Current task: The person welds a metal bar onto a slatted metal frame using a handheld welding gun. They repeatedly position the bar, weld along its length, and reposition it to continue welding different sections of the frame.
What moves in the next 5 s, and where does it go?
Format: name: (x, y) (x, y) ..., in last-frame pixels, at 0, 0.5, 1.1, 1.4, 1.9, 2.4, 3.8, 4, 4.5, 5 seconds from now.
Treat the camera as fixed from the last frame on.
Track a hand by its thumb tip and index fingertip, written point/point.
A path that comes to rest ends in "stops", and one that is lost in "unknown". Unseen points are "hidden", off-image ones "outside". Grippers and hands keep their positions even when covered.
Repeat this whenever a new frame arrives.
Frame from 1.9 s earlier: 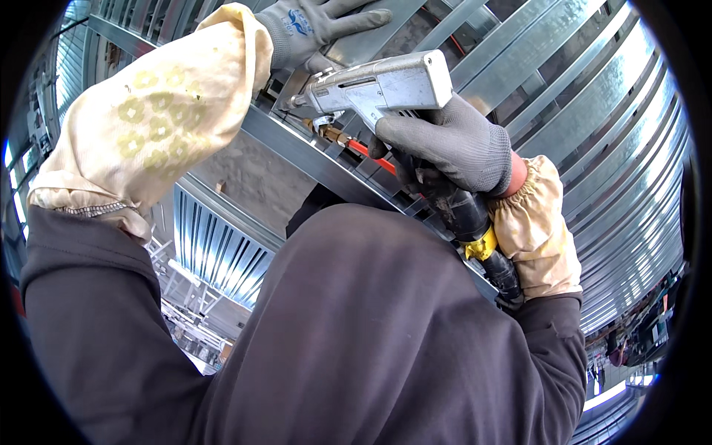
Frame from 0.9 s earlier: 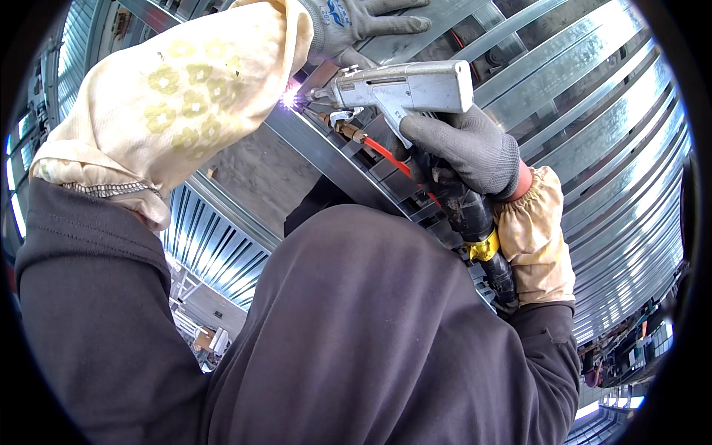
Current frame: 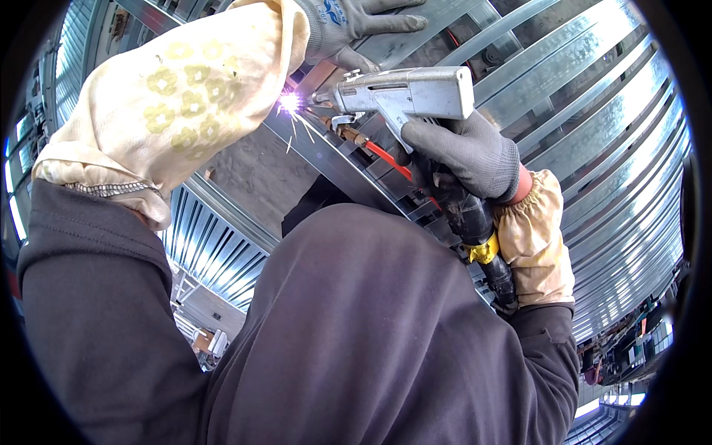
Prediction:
right hand: (405, 126)/(390, 123) (408, 132)/(397, 136) (414, 138)/(401, 137) (415, 146)/(404, 139) (419, 150)/(407, 144) (425, 153)/(411, 146) (433, 171)/(421, 165) (435, 172)/(422, 166) (440, 178)/(427, 174) (441, 187)/(428, 173)

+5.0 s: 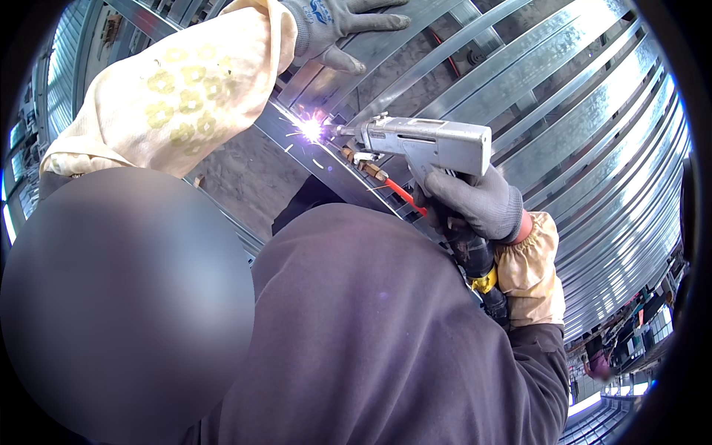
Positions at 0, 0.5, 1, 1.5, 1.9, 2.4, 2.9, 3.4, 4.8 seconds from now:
left hand: (355, 69)/(411, 19) (356, 71)/(408, 19) (383, 88)/(401, 11) (389, 104)/(402, 15) unknown
right hand: (428, 180)/(415, 169) (448, 184)/(432, 158) (476, 226)/(459, 191) (450, 213)/(434, 182) (447, 194)/(428, 178) (445, 191)/(430, 185) (445, 193)/(430, 184) (446, 195)/(433, 181) (456, 195)/(438, 184)

